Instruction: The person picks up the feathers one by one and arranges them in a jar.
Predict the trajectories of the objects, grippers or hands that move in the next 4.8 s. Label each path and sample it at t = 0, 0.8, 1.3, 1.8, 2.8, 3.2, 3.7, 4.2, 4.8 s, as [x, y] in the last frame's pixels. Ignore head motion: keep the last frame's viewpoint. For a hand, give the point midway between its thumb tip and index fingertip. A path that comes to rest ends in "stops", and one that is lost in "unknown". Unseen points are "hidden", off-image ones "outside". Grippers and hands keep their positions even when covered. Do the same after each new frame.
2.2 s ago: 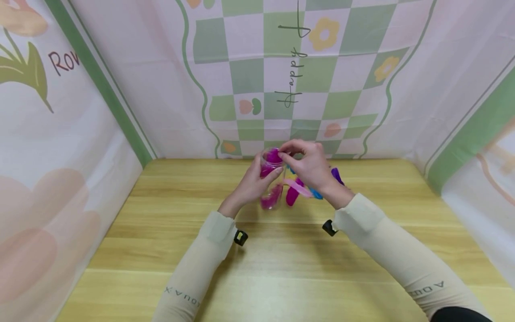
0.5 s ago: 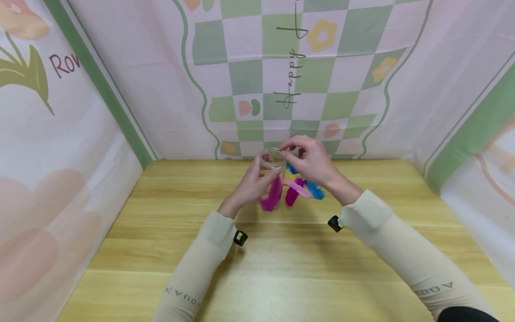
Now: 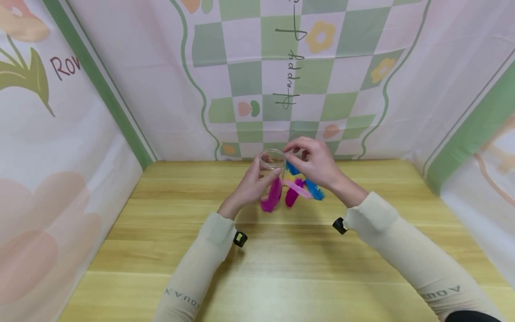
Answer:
right hand: [295, 154] [302, 158] [305, 161] [308, 163] [314, 167] [318, 168] [320, 168] [323, 169] [326, 170]

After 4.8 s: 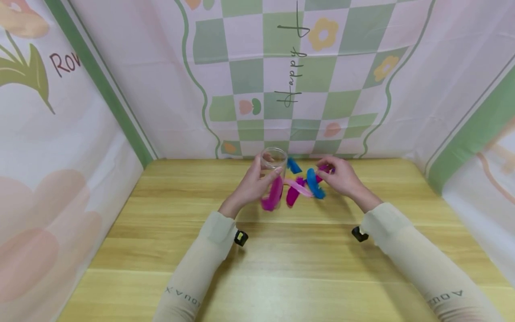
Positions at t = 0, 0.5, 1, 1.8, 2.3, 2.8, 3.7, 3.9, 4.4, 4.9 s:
right hand: [327, 169] [330, 170] [332, 171] [331, 172] [329, 174] [328, 178] [325, 183] stops

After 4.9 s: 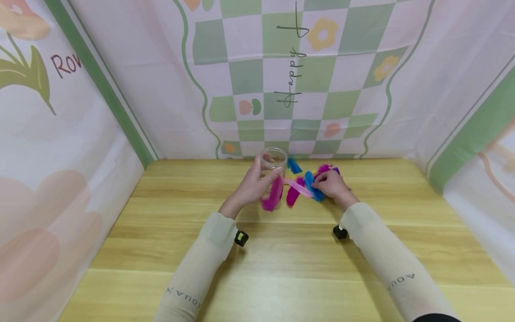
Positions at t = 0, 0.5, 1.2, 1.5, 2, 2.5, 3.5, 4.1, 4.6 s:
blue feather: [311, 185] [313, 183] [316, 181] [318, 179] [319, 177] [317, 175] [316, 172] [316, 169] [315, 167]
right hand: [324, 184] [325, 182] [328, 178] [331, 176] [332, 174] [330, 174] [330, 171] [331, 168] [329, 166]

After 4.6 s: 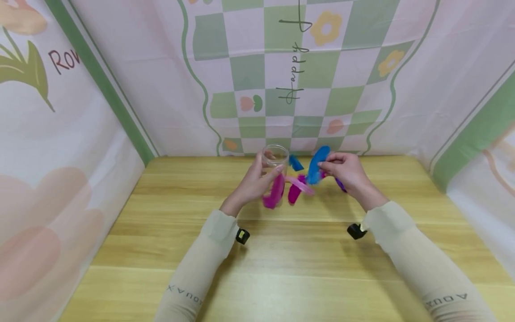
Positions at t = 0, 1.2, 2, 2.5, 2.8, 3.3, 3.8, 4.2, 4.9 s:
blue feather: [317, 165] [314, 158] [313, 152] [310, 148] [310, 145] [309, 143] [309, 137] [307, 134] [303, 131]
right hand: [331, 164] [329, 157] [328, 151] [325, 148] [324, 145] [322, 143] [323, 137] [321, 132] [317, 127]

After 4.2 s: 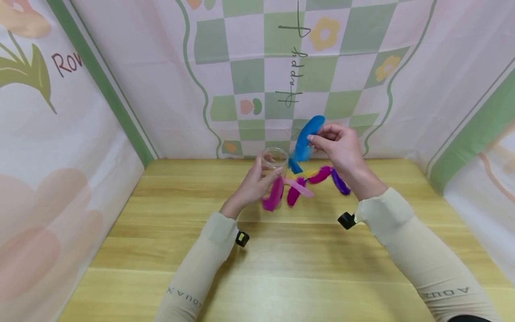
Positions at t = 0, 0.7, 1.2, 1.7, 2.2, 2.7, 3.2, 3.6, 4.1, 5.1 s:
blue feather: [306, 137] [302, 134] [299, 134] [297, 137] [296, 138] [293, 141] [291, 143] [290, 146] [286, 148] [279, 153]
right hand: [320, 135] [315, 130] [312, 132] [311, 135] [310, 137] [309, 139] [307, 143] [305, 146] [302, 147] [293, 150]

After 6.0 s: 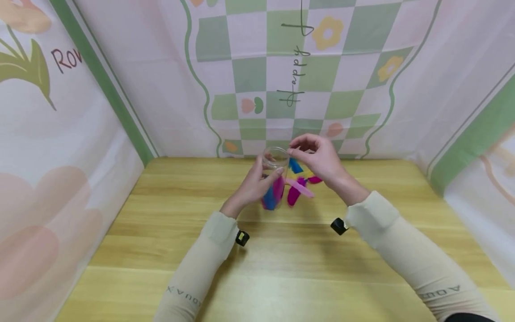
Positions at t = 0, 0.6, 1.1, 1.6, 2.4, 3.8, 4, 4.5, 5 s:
right hand: [300, 148] [303, 153] [309, 156] [320, 159] [328, 162] [347, 171] [349, 174] [352, 175] [353, 178]

